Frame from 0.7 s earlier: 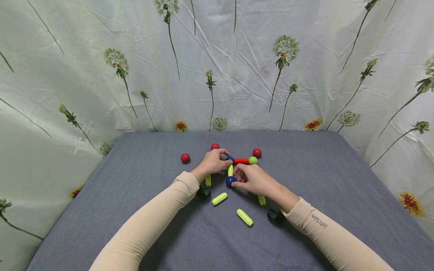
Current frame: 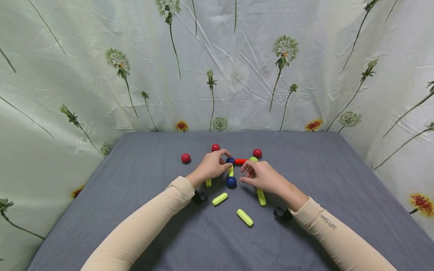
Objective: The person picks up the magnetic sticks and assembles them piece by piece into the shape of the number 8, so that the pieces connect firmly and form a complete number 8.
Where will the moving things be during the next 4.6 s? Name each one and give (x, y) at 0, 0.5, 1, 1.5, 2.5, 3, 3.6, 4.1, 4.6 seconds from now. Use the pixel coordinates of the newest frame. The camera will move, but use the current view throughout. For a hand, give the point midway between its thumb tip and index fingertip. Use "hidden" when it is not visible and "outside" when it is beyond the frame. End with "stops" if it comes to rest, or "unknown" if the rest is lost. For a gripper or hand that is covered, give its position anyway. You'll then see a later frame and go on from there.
left hand: (230, 162) (232, 173) (231, 180) (232, 181) (233, 185) stops
right hand: (240, 178) (247, 176) (253, 180) (256, 183) (259, 184) (260, 184) (257, 184) (255, 183) (250, 185)

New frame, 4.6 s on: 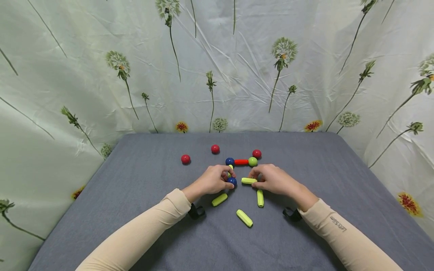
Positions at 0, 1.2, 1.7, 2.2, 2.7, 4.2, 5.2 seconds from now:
red magnetic ball: (256, 154) (256, 154) (256, 154) (256, 154) (256, 154) (265, 158) (261, 174)
right hand: (249, 184) (245, 185) (248, 177) (259, 162) (259, 155) (262, 159) (258, 176)

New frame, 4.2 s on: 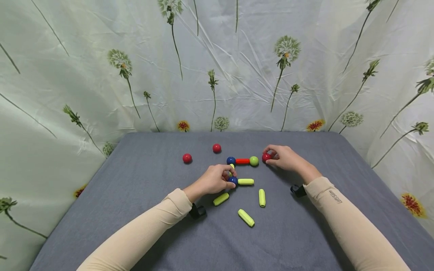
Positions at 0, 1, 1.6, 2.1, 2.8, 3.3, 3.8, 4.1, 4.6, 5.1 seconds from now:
red magnetic ball: (267, 157) (263, 174) (260, 179) stops
right hand: (264, 159) (260, 176) (257, 181) (256, 182) (256, 181) (256, 180) (261, 179) (262, 181) (262, 187) (260, 193)

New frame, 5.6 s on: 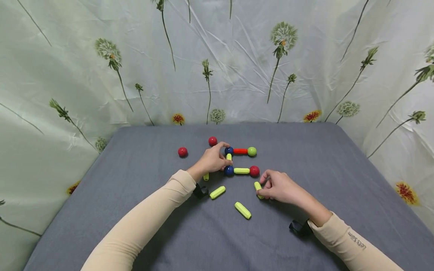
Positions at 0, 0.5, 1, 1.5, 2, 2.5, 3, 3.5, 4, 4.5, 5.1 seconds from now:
yellow magnetic stick: (259, 190) (265, 185) (266, 166) (259, 159) (256, 159) (254, 160) (253, 160) (253, 160) (255, 157) stops
right hand: (259, 189) (263, 184) (266, 165) (259, 158) (256, 158) (255, 160) (254, 160) (252, 162) (253, 159) stops

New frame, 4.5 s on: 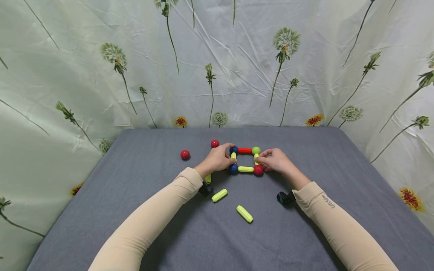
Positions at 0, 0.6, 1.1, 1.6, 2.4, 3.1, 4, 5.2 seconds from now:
yellow magnetic stick: (208, 178) (208, 178) (208, 178) (208, 178) (208, 177) (208, 175) (210, 173) (229, 176)
left hand: (234, 154) (226, 153) (213, 162) (204, 171) (206, 177) (208, 176) (209, 173) (227, 175)

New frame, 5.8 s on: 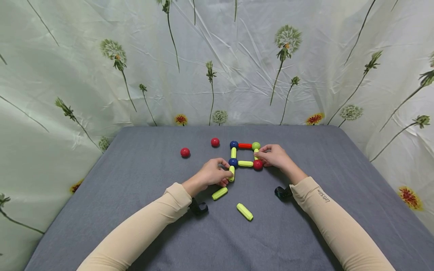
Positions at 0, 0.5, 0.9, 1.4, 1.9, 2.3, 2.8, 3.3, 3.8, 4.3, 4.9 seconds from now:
left hand: (230, 173) (230, 173) (230, 173) (230, 172) (230, 172) (228, 171) (219, 167) (194, 153) (183, 148) (185, 150) (186, 152)

